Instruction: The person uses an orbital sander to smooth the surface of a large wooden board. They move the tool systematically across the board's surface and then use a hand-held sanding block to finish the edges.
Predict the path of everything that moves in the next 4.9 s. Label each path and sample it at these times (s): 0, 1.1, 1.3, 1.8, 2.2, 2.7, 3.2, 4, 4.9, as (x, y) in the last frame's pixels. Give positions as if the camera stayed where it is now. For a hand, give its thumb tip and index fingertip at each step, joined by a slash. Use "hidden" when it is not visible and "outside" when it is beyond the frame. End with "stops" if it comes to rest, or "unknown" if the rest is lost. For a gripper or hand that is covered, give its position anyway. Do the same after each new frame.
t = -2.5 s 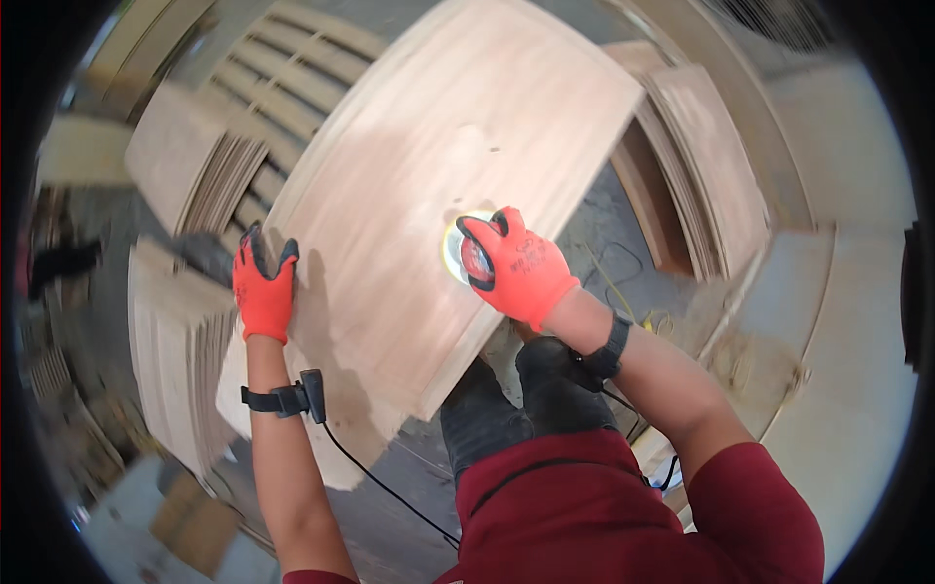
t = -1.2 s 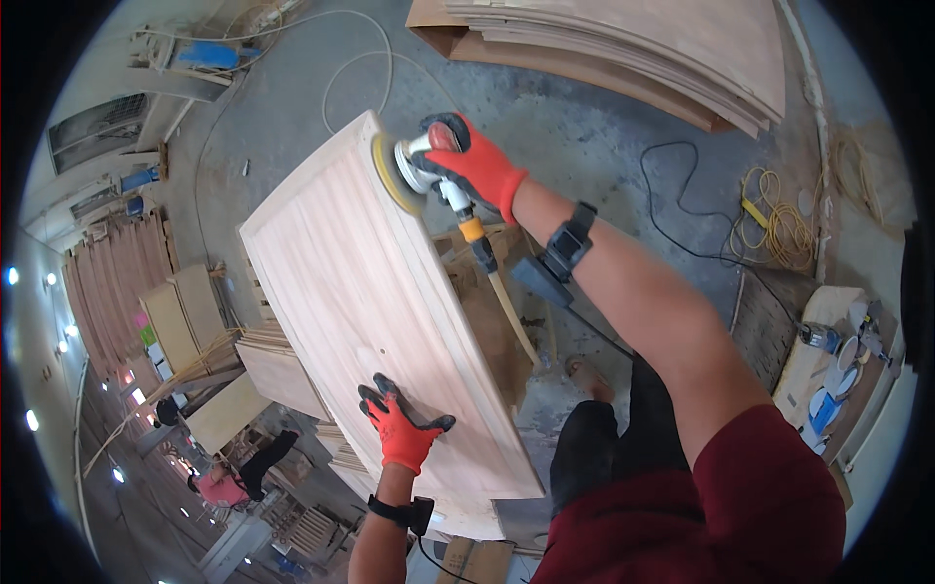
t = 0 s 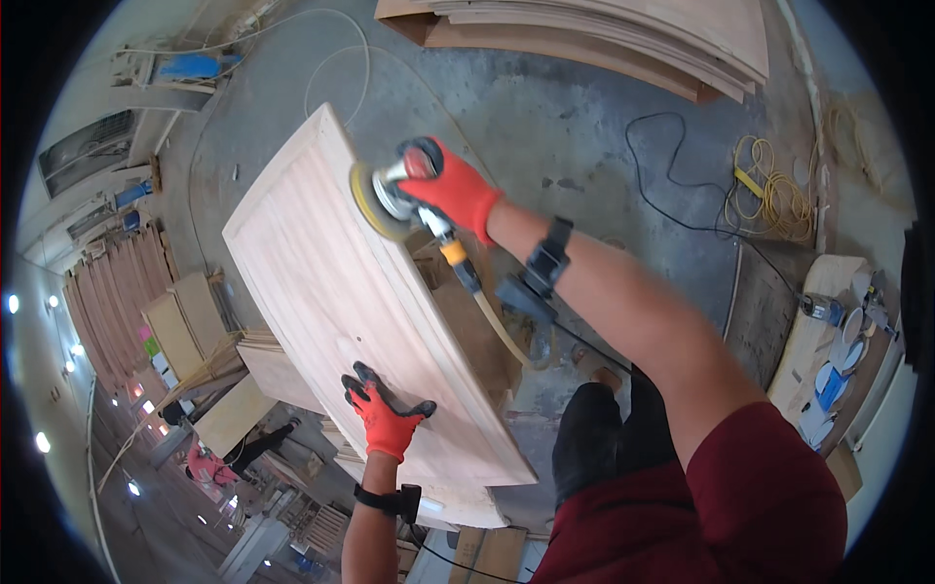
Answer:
orbital sander with yellow pad: (394, 190) (484, 350) (505, 389) (542, 458) (525, 439) (557, 470) (543, 464) (537, 444) (496, 397)
large pale wooden board: (362, 304) (373, 339) (375, 340) (383, 332) (385, 337) (388, 344) (395, 353) (396, 361) (387, 352)
left hand: (427, 411)/(365, 374) (459, 467)/(408, 426) (455, 466)/(410, 428) (436, 433)/(395, 413) unknown
right hand: (395, 189)/(407, 155) (486, 356)/(486, 312) (508, 399)/(507, 359) (548, 466)/(550, 436) (534, 450)/(537, 414) (560, 479)/(577, 446) (549, 474)/(554, 451) (535, 453)/(551, 420) (502, 412)/(512, 365)

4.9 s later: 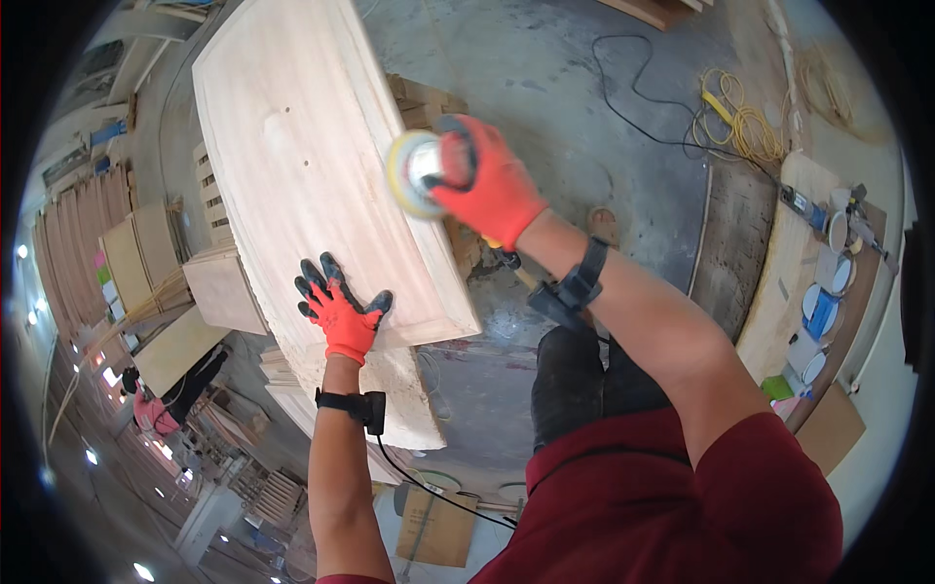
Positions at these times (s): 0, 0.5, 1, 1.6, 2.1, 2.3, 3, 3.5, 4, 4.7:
orbital sander with yellow pad: (427, 171) (397, 134) (359, 87) (398, 54) (384, 5) outside outside outside outside outside
large pale wooden board: (316, 168) (313, 162) (312, 154) (312, 130) (302, 127) (298, 130) (302, 133) (304, 131) stops
left hand: (386, 298)/(327, 262) (391, 303)/(330, 265) (370, 284)/(318, 253) (317, 160)/(282, 159) (323, 175)/(285, 166) (328, 183)/(288, 176) (335, 202)/(295, 186) (341, 197)/(299, 184) (344, 196)/(299, 182) (344, 183)/(301, 172)
right hand: (433, 193)/(449, 131) (408, 157)/(417, 90) (374, 110)/(381, 49) (393, 66)/(420, 22) (375, 14)/outside (343, 15)/outside outside outside outside outside

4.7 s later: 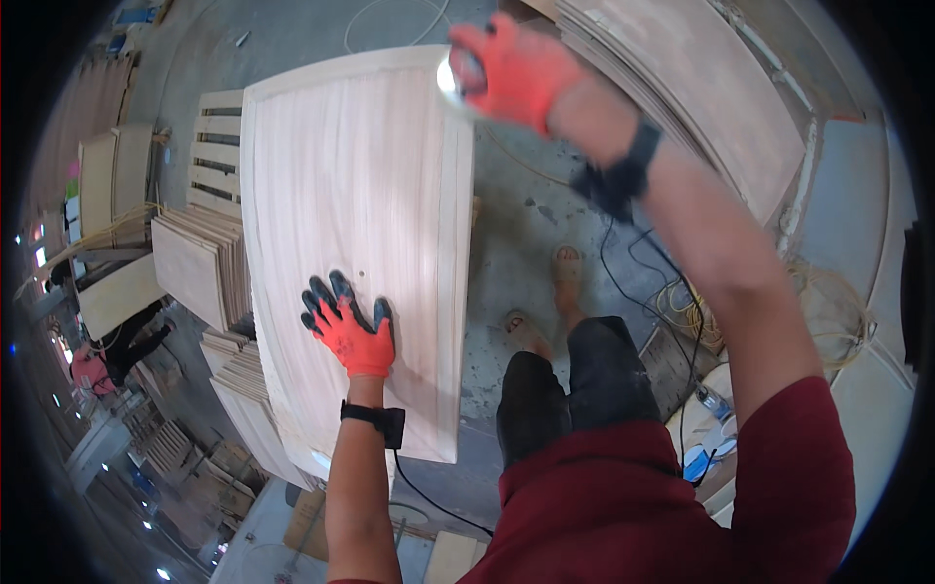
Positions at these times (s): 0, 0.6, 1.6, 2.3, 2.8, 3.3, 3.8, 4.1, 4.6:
orbital sander with yellow pad: (465, 76) (449, 270) (438, 436) (475, 106) (307, 71) (247, 168) (256, 360) (275, 417) (377, 458)
large pale wooden board: (359, 241) (361, 262) (373, 334) (383, 254) (400, 240) (390, 275) (367, 287) (346, 298) (327, 331)
left hand: (380, 318)/(342, 291) (381, 293)/(340, 272) (378, 389)/(335, 372) (383, 405)/(339, 387) (451, 444)/(440, 446) (419, 442)/(431, 437) (436, 427)/(433, 418) (435, 420)/(438, 409) (412, 449)/(422, 418)
right hand: (474, 93)/(459, 53) (471, 282)/(444, 252) (457, 445)/(431, 433) (486, 128)/(464, 63) (309, 83)/(298, 41) (247, 178)/(234, 141) (263, 366)/(241, 346) (286, 420)/(264, 409) (390, 458)/(377, 462)

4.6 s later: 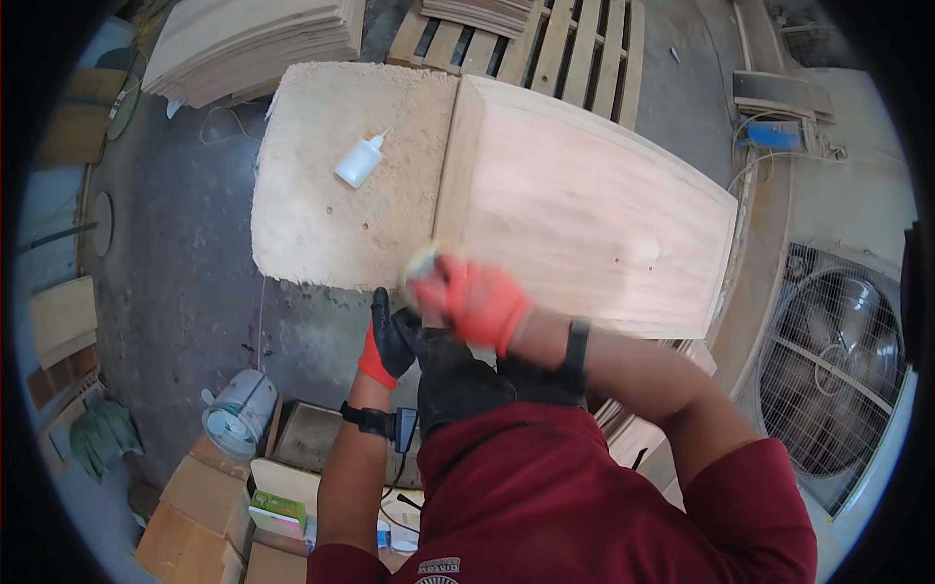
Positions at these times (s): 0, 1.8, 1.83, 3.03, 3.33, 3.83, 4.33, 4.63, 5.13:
orbital sander with yellow pad: (428, 276) (726, 210) (728, 212) (642, 194) (723, 264) (585, 210) (566, 235) (692, 279) (661, 289)
large pale wooden board: (592, 219) (558, 231) (559, 231) (582, 236) (571, 229) (582, 230) (588, 227) (565, 219) (578, 223)
left hand: (376, 289)/(432, 295) (381, 291)/(383, 299) (382, 291)/(384, 300) (388, 287)/(391, 298) (385, 286)/(387, 296) (400, 284)/(402, 292) (400, 278)/(408, 289) (378, 278)/(384, 287) (396, 275)/(405, 285)
right hand: (443, 301)/(423, 278) (727, 208)/(743, 206) (732, 211)/(747, 212) (639, 208)/(655, 179) (722, 264)/(741, 259) (580, 225)/(600, 190) (561, 258)/(576, 214) (687, 287)/(710, 268) (652, 301)/(678, 277)

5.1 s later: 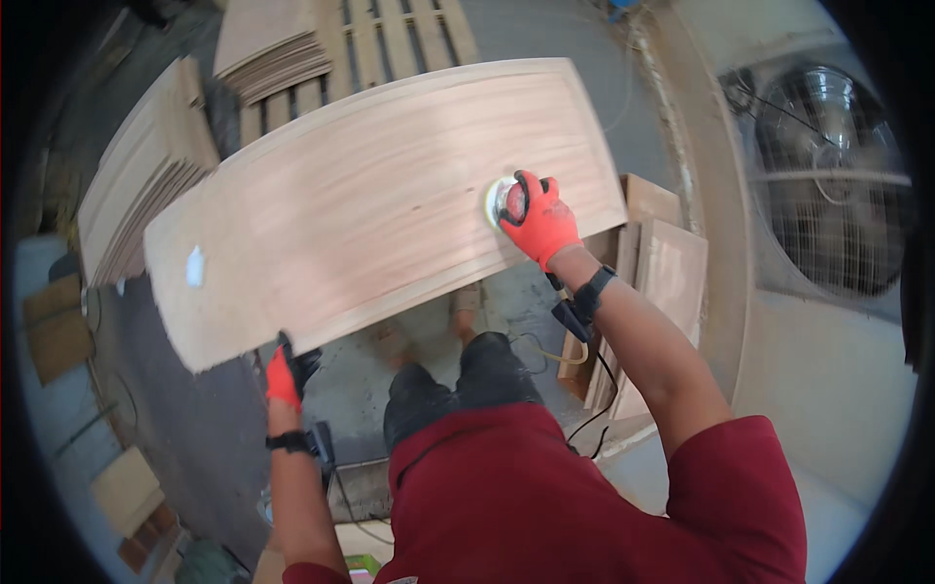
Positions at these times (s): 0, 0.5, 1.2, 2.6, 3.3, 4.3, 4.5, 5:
orbital sander with yellow pad: (510, 201) (295, 325) (559, 228) (604, 160) (568, 75) (392, 296) (323, 337) (306, 323)
large pale wooden board: (419, 193) (394, 201) (455, 182) (458, 175) (460, 171) (387, 204) (382, 195) (384, 192)
left hand: (281, 331)/(302, 333) (265, 340)/(297, 334) (272, 325)/(285, 337) (261, 342)/(273, 356) (269, 342)/(281, 355) (270, 341)/(308, 329) (270, 338)/(313, 328) (272, 338)/(318, 334)
right hand: (507, 220)/(524, 177) (308, 350)/(284, 319) (554, 249)/(573, 206) (605, 178)/(616, 146) (569, 87)/(581, 62) (403, 319)/(388, 273) (340, 356)/(310, 324) (324, 342)/(291, 311)

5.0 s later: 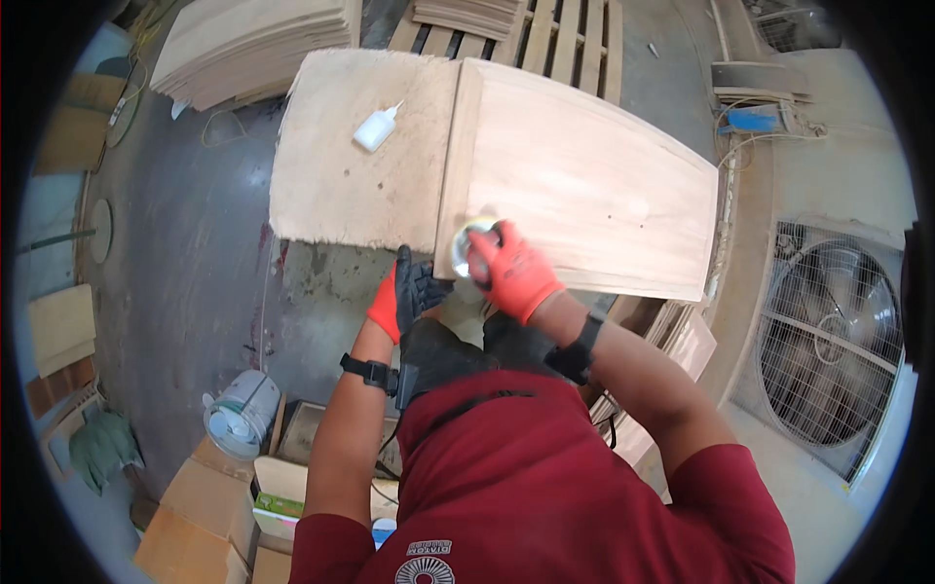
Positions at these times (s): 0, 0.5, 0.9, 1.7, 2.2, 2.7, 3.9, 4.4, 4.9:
orbital sander with yellow pad: (476, 251) (467, 110) (513, 66) (707, 210) (674, 288) (551, 269) (375, 497) (372, 504) hidden
large pale wooden board: (587, 187) (588, 188) (593, 198) (604, 194) (616, 197) (631, 225) stops
pale blue sandpaper disc: hidden hidden hidden hidden hidden hidden (387, 507) (386, 521) (501, 489)
left hand: (401, 246)/(437, 266) (435, 272)/(432, 273) (419, 272)/(418, 279) (387, 260)/(386, 278) (397, 260)/(387, 257) (401, 274)/(400, 280) (461, 415)/(457, 405) (456, 436)/(458, 423) (493, 463)/(504, 452)
right hand: (483, 278)/(470, 232) (471, 132)/(474, 91) (512, 81)/(522, 63) (699, 208)/(712, 199) (661, 290)/(676, 276) (510, 280)/(534, 247) (374, 488)/(367, 492) (378, 519)/(376, 514) (493, 501)/(504, 494)

